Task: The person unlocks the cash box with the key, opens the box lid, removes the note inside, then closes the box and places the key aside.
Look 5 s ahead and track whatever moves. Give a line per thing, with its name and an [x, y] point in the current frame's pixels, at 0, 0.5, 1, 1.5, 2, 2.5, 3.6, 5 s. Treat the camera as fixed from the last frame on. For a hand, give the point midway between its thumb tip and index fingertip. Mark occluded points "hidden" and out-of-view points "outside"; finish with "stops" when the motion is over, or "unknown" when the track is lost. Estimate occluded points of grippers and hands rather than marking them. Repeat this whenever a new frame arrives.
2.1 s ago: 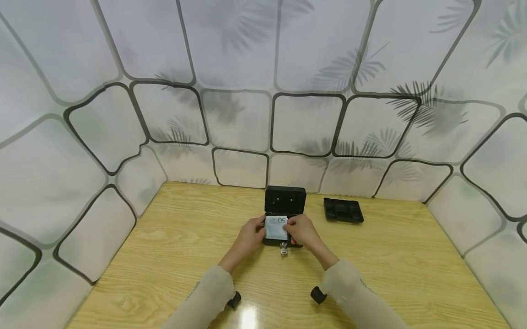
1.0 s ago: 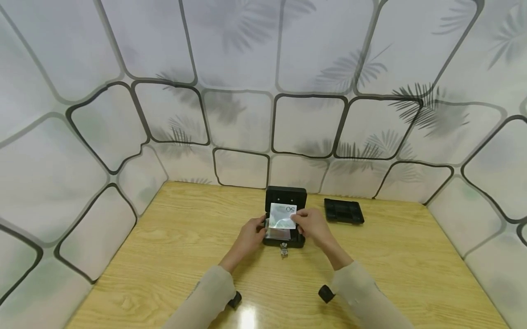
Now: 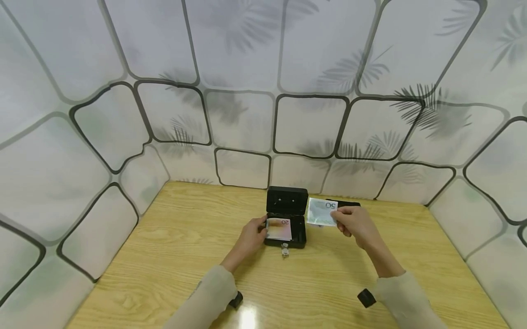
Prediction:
folded blue-green 50 banknote: [322, 212] [346, 218] [355, 228] [350, 232] [343, 236] [337, 240] [331, 242] [329, 242]
right hand: [332, 217] [356, 222] [364, 233] [358, 237] [351, 240] [345, 244] [339, 244] [338, 246]

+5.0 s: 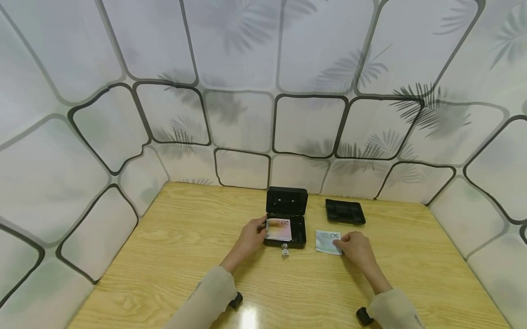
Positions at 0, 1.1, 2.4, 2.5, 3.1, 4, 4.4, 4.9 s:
right hand: [338, 246] [333, 230] [294, 226] [293, 227] [289, 234] [287, 226] stops

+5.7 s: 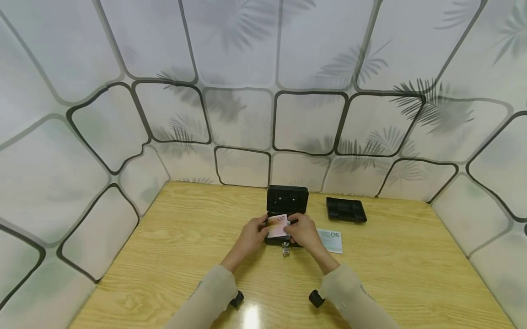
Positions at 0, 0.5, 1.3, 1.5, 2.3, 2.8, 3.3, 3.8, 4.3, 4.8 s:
folded pink-orange 20 banknote: [278, 226] [277, 226] [274, 222] [277, 220] [282, 213] [295, 212] [320, 213] [341, 221] [354, 231] [356, 239]
right hand: [285, 223] [284, 223] [281, 221] [283, 219] [292, 216] [305, 215] [330, 217] [352, 226] [367, 235] [368, 242]

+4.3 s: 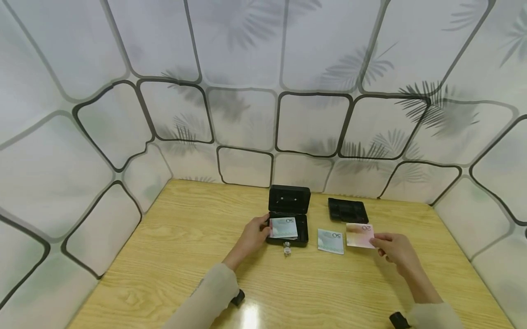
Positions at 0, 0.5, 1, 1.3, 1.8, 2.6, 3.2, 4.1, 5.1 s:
right hand: [371, 239] [372, 246] [371, 248] [370, 249] [370, 240] [340, 228] [315, 220] [297, 222] [289, 224]

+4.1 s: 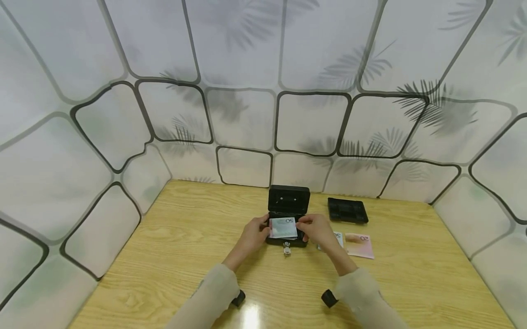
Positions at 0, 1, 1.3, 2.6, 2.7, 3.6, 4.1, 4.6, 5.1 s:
folded blue-green 50 banknote: [283, 228] [281, 227] [280, 225] [282, 223] [282, 222] [291, 211] [307, 208] [331, 206] [362, 214]
right hand: [297, 222] [289, 224] [285, 225] [289, 225] [290, 225] [300, 212] [317, 208] [340, 208] [371, 216]

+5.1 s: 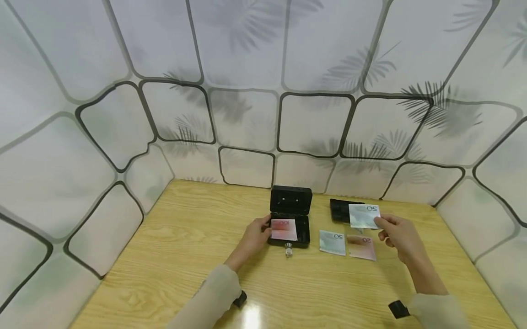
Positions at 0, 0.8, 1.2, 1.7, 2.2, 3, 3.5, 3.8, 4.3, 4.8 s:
folded blue-green 50 banknote: [365, 217] [395, 233] [398, 244] [394, 250] [392, 252] stops
right hand: [373, 218] [405, 231] [410, 241] [405, 249] [403, 252] [407, 250] [384, 234] [362, 226] [331, 219] [312, 220]

